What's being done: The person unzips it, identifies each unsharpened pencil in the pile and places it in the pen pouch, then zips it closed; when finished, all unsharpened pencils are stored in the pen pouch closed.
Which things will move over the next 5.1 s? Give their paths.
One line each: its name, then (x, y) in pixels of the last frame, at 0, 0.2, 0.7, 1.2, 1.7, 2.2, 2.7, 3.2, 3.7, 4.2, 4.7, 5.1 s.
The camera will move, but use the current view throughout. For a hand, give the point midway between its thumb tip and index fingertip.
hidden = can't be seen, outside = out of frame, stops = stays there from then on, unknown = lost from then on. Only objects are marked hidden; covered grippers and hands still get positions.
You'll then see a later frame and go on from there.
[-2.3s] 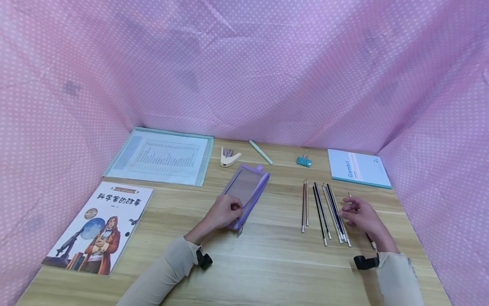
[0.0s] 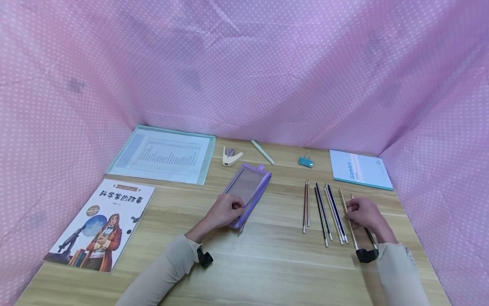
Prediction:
natural wood pencil: (348, 218) (350, 218) (350, 214) (349, 210) (347, 208) (342, 208) (332, 208) (317, 208) (300, 208) (283, 209) (269, 209) (262, 205)
right hand: (348, 214) (349, 213) (352, 209) (351, 205) (350, 203) (345, 203) (333, 203) (318, 201) (299, 200) (283, 199) (269, 199) (263, 198)

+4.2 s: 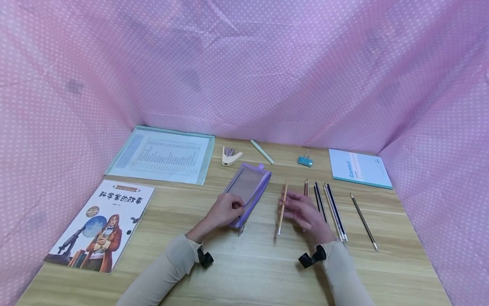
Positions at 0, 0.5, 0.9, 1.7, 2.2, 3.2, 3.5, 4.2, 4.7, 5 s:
natural wood pencil: (283, 208) (269, 208) (262, 205) (256, 201) hidden hidden hidden hidden hidden hidden
right hand: (282, 198) (269, 198) (262, 197) (258, 194) (257, 194) (292, 189) (310, 187) (344, 195) (344, 204) (342, 207)

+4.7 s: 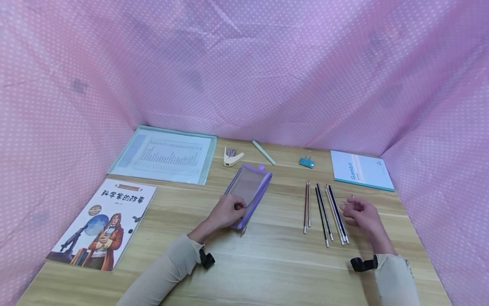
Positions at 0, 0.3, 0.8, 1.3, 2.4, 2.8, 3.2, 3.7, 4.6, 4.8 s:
dark striped pencil: (338, 214) (338, 214) (339, 215) (341, 215) (342, 215) (344, 215) (350, 218) (350, 219) (347, 208) (344, 207)
right hand: (345, 206) (343, 209) (344, 211) (347, 211) (346, 210) (348, 212) (348, 214) (350, 215) (346, 204) (345, 204)

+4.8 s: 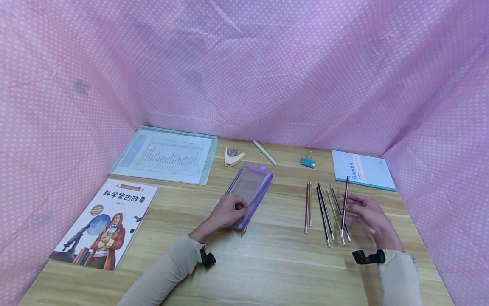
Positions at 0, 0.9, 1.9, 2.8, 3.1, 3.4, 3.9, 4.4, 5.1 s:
dark striped pencil: (345, 207) (328, 205) (301, 204) (276, 203) (270, 204) (265, 204) (260, 202) hidden hidden
right hand: (346, 203) (328, 202) (300, 200) (276, 198) (269, 200) (263, 200) (260, 198) (258, 196) (266, 193)

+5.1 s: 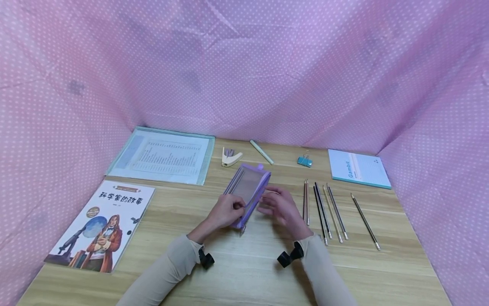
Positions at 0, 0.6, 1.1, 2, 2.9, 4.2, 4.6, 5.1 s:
right hand: (263, 192) (287, 190) (317, 190) (326, 203) (324, 211) (326, 209) (324, 204) (325, 203)

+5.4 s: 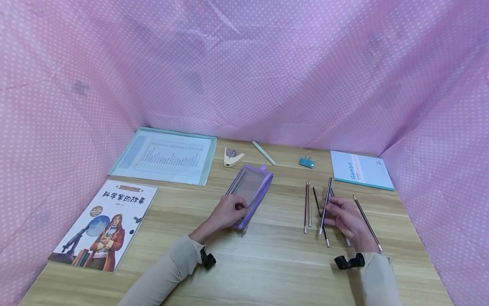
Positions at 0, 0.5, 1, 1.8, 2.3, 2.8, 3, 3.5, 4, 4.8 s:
dark purple pencil: (325, 206) (323, 205) (314, 205) (287, 206) (273, 206) (266, 204) (265, 203) (261, 201) (258, 199) hidden
right hand: (326, 205) (322, 204) (313, 204) (284, 204) (271, 204) (264, 202) (262, 202) (260, 199) (257, 199) (262, 196)

